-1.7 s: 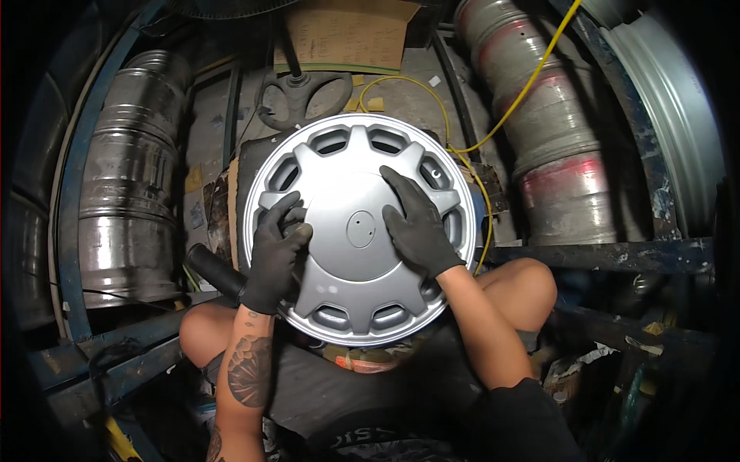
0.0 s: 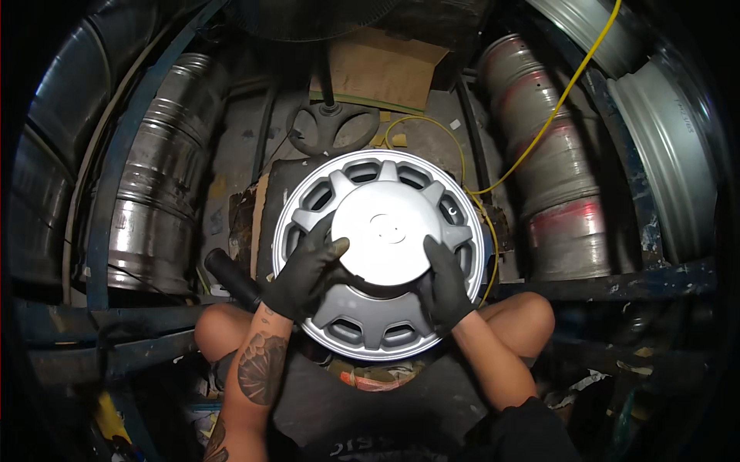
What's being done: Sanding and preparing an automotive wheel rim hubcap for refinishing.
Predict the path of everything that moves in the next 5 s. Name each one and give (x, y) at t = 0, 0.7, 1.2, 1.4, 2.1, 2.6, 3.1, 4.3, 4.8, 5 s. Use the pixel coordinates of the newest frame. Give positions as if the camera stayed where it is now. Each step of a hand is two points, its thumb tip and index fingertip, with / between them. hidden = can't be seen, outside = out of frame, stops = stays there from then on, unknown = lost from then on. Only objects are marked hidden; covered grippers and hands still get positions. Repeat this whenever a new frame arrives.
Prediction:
round silver center hubcap: (386, 232) (383, 256) stops
left hand: (342, 236)/(348, 217) (339, 242)/(336, 225) (339, 245)/(343, 226) (337, 255)/(342, 228) (347, 283)/(340, 233) (341, 287)/(331, 228) (343, 288)/(330, 224) (357, 271)/(338, 228) (356, 267)/(335, 229) (382, 310)/(352, 269)
right hand: (429, 245)/(414, 235) (414, 266)/(416, 260) (407, 267)/(426, 274) (409, 260)/(425, 256) (398, 247)/(411, 210) (409, 244)/(420, 213) (389, 250)/(402, 211) (411, 240)/(426, 209) (439, 238)/(444, 213) (429, 243)/(435, 215)

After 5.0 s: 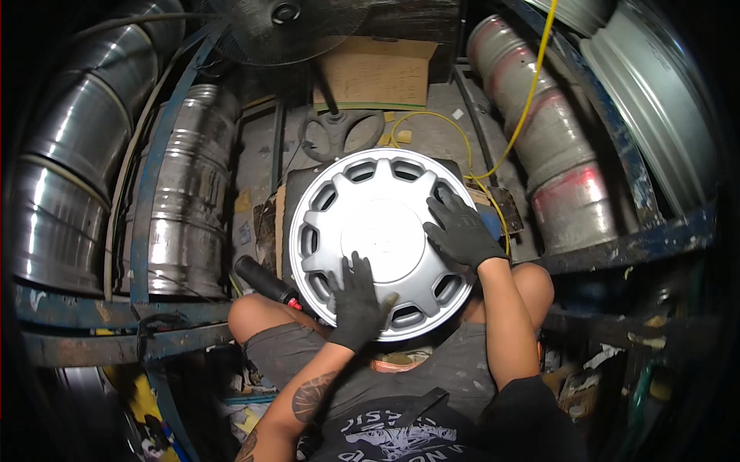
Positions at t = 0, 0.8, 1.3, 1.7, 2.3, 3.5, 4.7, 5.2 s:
left hand: (394, 296)/(363, 261) (388, 274)/(366, 239) (410, 312)/(382, 277) (406, 311)/(396, 278) (434, 347)/(432, 334) (289, 396)/(282, 401) (276, 449)/(270, 460) (280, 419)/(289, 420)
right hand: (429, 229)/(434, 203) (435, 235)/(434, 211) (423, 233)/(422, 210) (434, 211)/(445, 184) (443, 210)/(448, 186) (465, 204)/(459, 181) (459, 207)/(453, 184) (465, 214)/(456, 191)

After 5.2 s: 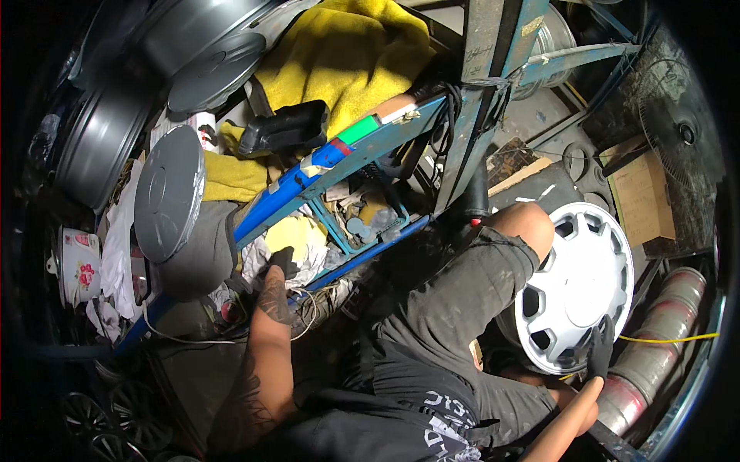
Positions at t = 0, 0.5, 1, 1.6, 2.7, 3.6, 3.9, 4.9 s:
pale yellow sheet: (289, 237) (310, 232) (246, 259) (284, 231) stops
crumpled white rag: (277, 263) (277, 263) (277, 263) (277, 263) (277, 263) (292, 262) (264, 274) (264, 274)
left hand: (292, 246)/(294, 254) (317, 253)/(311, 257) (277, 258)/(268, 252) (273, 272)/(262, 254) (280, 276)/(264, 271) (296, 264)/(289, 256) (324, 289)/(310, 274) (259, 295)/(254, 296)

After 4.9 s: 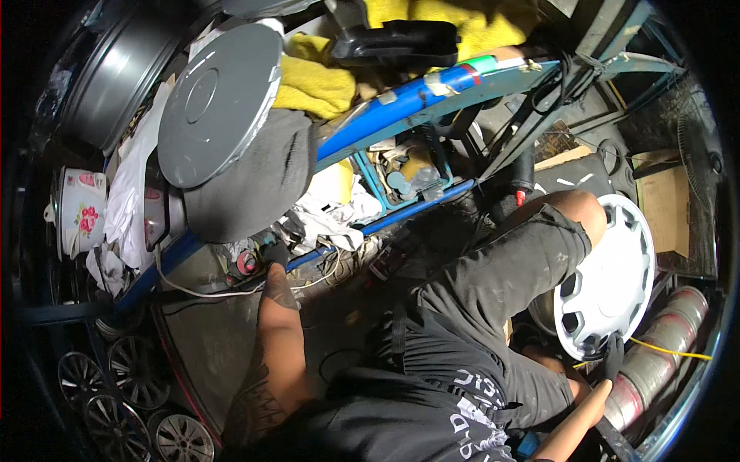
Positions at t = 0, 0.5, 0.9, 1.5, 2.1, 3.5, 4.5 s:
crumpled white rag: (326, 222) (326, 222) (346, 213) (370, 204) (337, 214) (333, 212) (339, 205)
left hand: (283, 252)/(278, 252) (296, 239)/(286, 231) (325, 230)/(320, 217) (355, 203)/(355, 195) (337, 219)/(330, 208) (333, 210)/(329, 210) (378, 185)/(376, 178)

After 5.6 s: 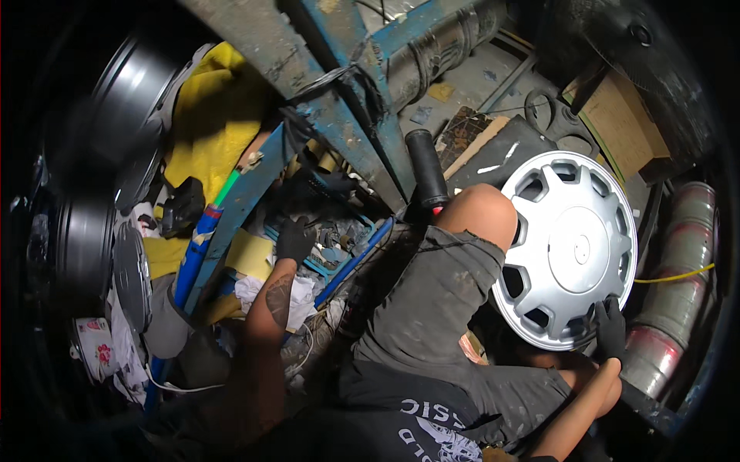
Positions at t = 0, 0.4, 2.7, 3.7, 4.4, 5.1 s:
small gray sandpaper piece: hidden hidden hidden hidden (336, 231) (378, 243)
left hand: (315, 234)/(307, 220) (348, 234)/(339, 214) (307, 231)/(305, 225) (302, 217)/(296, 213) (334, 222)/(335, 211) (381, 235)/(376, 241)
right hand: (598, 304)/(602, 304) (604, 310)/(608, 310) (595, 295)/(599, 298) (601, 306)/(605, 305) (596, 312)/(605, 304) (570, 308)/(570, 291)

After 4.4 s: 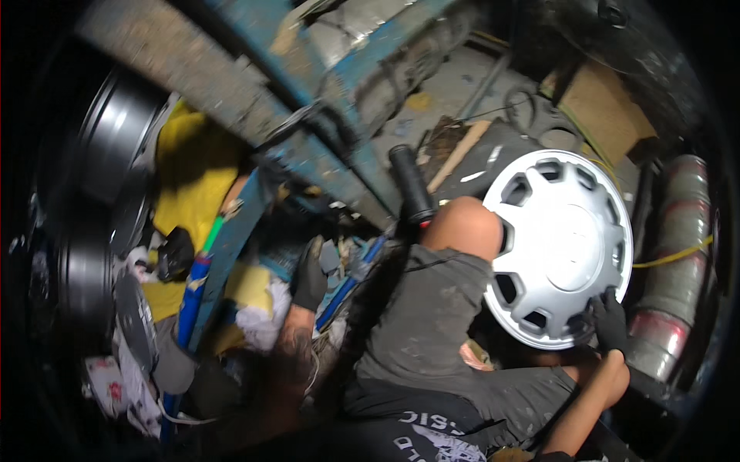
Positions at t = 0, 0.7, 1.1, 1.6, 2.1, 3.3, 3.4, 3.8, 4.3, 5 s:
small gray sandpaper piece: (328, 256) (366, 267) (568, 268) (592, 257) (575, 245) (572, 276) (584, 250) (582, 263) (578, 228) (585, 249)
left hand: (325, 249)/(326, 237) (368, 258)/(365, 264) (577, 250)/(558, 258) (590, 248)/(577, 259) (556, 152)/(551, 149) (562, 180)/(553, 170) (565, 184)/(558, 175) (562, 192)/(557, 181) (571, 198)/(565, 189) (563, 180)/(559, 174)
right hand: (595, 304)/(603, 294) (564, 306)/(563, 289) (560, 280)/(550, 278) (592, 268)/(577, 257) (575, 262)/(581, 239) (553, 294)/(565, 267) (564, 268)/(577, 244) (563, 279)/(577, 255) (541, 247)/(573, 230) (544, 251)/(578, 241)

